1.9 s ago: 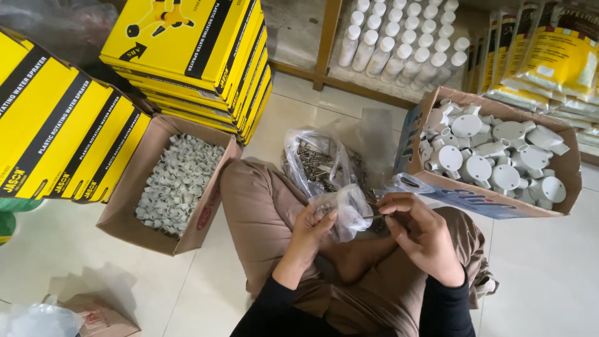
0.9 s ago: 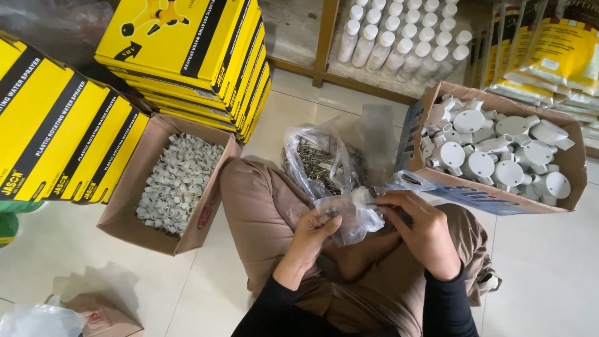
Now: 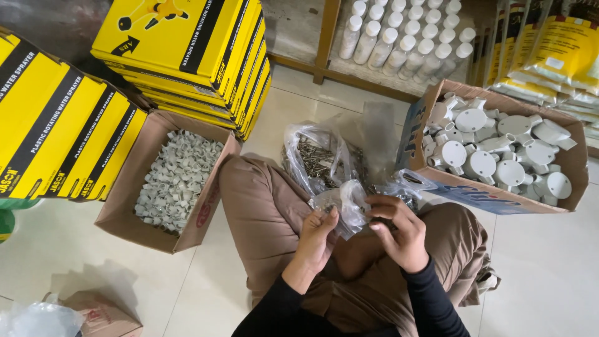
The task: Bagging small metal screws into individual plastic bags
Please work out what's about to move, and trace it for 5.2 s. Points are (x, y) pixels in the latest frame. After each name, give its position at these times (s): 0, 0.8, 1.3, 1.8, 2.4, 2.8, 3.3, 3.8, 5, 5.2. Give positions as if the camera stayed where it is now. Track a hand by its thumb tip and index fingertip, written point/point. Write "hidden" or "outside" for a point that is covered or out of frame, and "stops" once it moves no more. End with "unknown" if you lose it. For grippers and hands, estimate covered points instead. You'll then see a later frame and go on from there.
small clear plastic bag: (343, 207) (339, 209) (311, 206) (310, 197) (309, 188) (311, 188) (332, 207) (347, 221) (347, 214) (341, 212)
few metal screws: hidden hidden hidden hidden hidden (333, 159) (370, 190) (379, 209) hidden hidden
left hand: (333, 215)/(335, 214) (325, 210)/(328, 210) (304, 209)/(309, 203) (304, 206)/(310, 193) (301, 190)/(309, 183) (305, 188)/(311, 185) (316, 212)/(323, 213) (332, 215)/(338, 216) (343, 227)/(344, 217) (341, 227)/(337, 220)
right hand: (369, 220)/(366, 214) (371, 214)/(369, 201) (340, 172)/(335, 163) (318, 151)/(313, 148) (322, 162)/(319, 155) (327, 154)/(327, 151) (385, 186)/(380, 180) (379, 217)/(360, 209) (361, 207)/(335, 196) (357, 200)/(334, 189)

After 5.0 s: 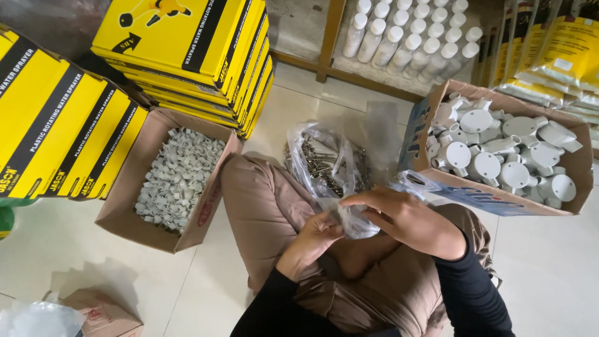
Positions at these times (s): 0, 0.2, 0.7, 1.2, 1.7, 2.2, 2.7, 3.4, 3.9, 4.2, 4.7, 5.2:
small clear plastic bag: (349, 217) (343, 215) (314, 215) (319, 185) (318, 183) (342, 205) (351, 225) (339, 219) (344, 217) (347, 216) (343, 219) (342, 218)
few metal screws: hidden hidden hidden (308, 146) (325, 143) (377, 193) hidden hidden hidden hidden hidden hidden
left hand: (345, 229)/(346, 219) (343, 229)/(338, 221) (323, 221)/(320, 207) (311, 192)/(318, 195) (306, 189)/(314, 181) (335, 212)/(335, 189) (339, 219)/(344, 205) (332, 214)/(338, 196) (333, 207)/(335, 197) (338, 213)/(344, 204) (344, 222)/(341, 194) (332, 213)/(330, 198)
right hand: (365, 211)/(338, 200) (360, 204)/(337, 193) (333, 155)/(328, 147) (305, 150)/(308, 145) (335, 145)/(336, 137) (391, 195)/(384, 185) (375, 226)/(364, 218) (375, 226)/(363, 210) (384, 222)/(382, 221) (387, 217)/(389, 218) (366, 236)/(369, 210) (370, 224)/(370, 213)

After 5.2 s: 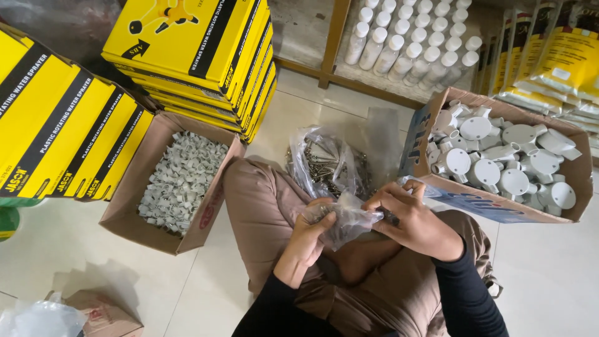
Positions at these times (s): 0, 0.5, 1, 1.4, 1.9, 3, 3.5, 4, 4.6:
small clear plastic bag: (343, 220) (347, 221) (347, 220) (352, 203) (345, 198) (347, 190) (348, 191) (359, 204) (360, 205)
left hand: (334, 215)/(332, 200) (337, 212)/(342, 200) (338, 221)/(329, 207) (333, 208)/(332, 195) (332, 209)/(323, 196) (332, 208)/(325, 189) (340, 208)/(324, 189) (339, 209)/(337, 195) (345, 216)/(337, 199)
right hand: (371, 226)/(371, 214) (371, 224)/(375, 215) (366, 228)/(367, 217) (355, 213)/(356, 213) (354, 213)/(363, 211) (362, 210)/(361, 196) (369, 202)/(368, 203) (359, 208)/(364, 199) (360, 207)/(369, 205)

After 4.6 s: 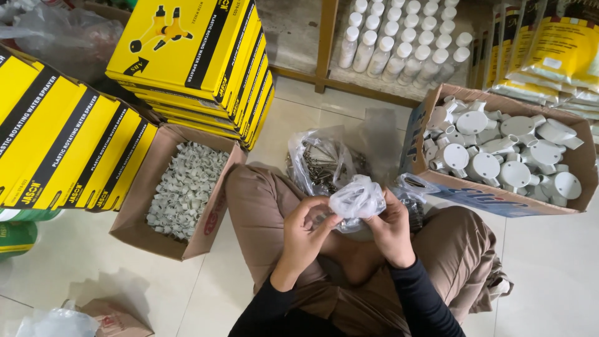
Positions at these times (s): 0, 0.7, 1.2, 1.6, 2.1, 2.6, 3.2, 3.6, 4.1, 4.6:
small clear plastic bag: (355, 203) (350, 206) (357, 204) (348, 203) (347, 192) (343, 187) (327, 198) (326, 210) (314, 220) (319, 213)
left hand: (340, 215)/(332, 199) (336, 216)/(334, 182) (338, 213)/(329, 180) (329, 203)/(330, 204) (334, 201)/(330, 190) (327, 191)/(325, 180) (316, 200)/(319, 197) (316, 214)/(318, 210) (304, 213)/(312, 210) (308, 207)/(312, 209)
right hand: (355, 206)/(364, 203) (355, 213)/(357, 197) (360, 205)/(362, 196) (358, 210)/(355, 203) (363, 193)/(363, 196) (342, 206)/(342, 204) (370, 191)/(365, 178) (339, 197)/(324, 184) (327, 160)/(318, 152) (311, 165)/(313, 161)

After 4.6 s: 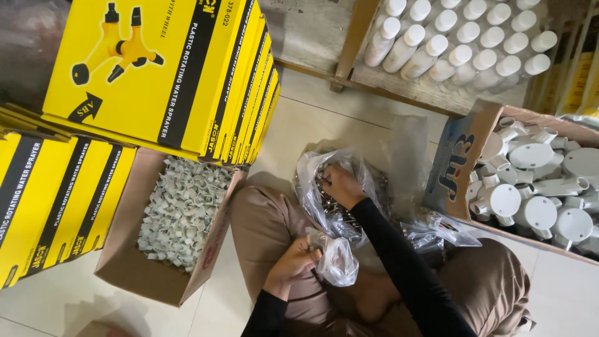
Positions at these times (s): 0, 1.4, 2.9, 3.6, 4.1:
small clear plastic bag: (333, 258) (362, 282) outside (384, 323) (356, 263)
left hand: (321, 253)/(325, 250) (354, 306)/(334, 248) outside/(371, 295) (373, 311)/(379, 296) (353, 282)/(359, 268)
right hand: (323, 183)/(325, 178) (452, 288)/(450, 281) outside/(393, 302) (396, 333)/(386, 322) (399, 317)/(392, 301)

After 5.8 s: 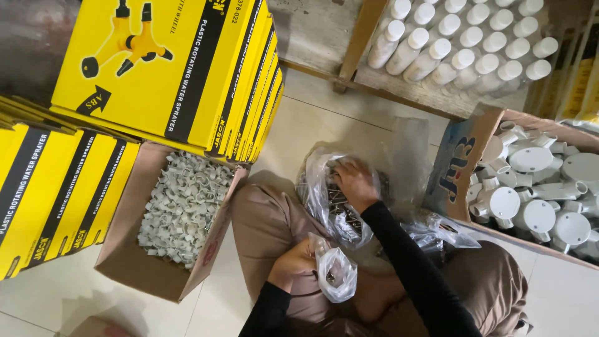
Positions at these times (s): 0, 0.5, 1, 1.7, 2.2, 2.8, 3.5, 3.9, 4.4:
small clear plastic bag: (334, 271) (335, 268) (337, 268) (341, 256) (345, 249) outside (374, 333) (374, 332) (370, 320)
few metal screws: hidden (351, 193) (355, 188) (370, 207) (387, 228) hidden hidden hidden hidden
left hand: (331, 268)/(332, 258) (331, 268)/(334, 258) (331, 269)/(334, 257) (323, 267)/(331, 219) (341, 259)/(332, 231) (369, 326)/(361, 291) (360, 321)/(352, 281) (352, 305)/(343, 274) (341, 276)/(351, 253)
right hand: (330, 176)/(331, 165) (350, 194)/(349, 189) (355, 186)/(357, 181) (353, 193)/(347, 191) (397, 226)/(393, 221) outside outside outside outside

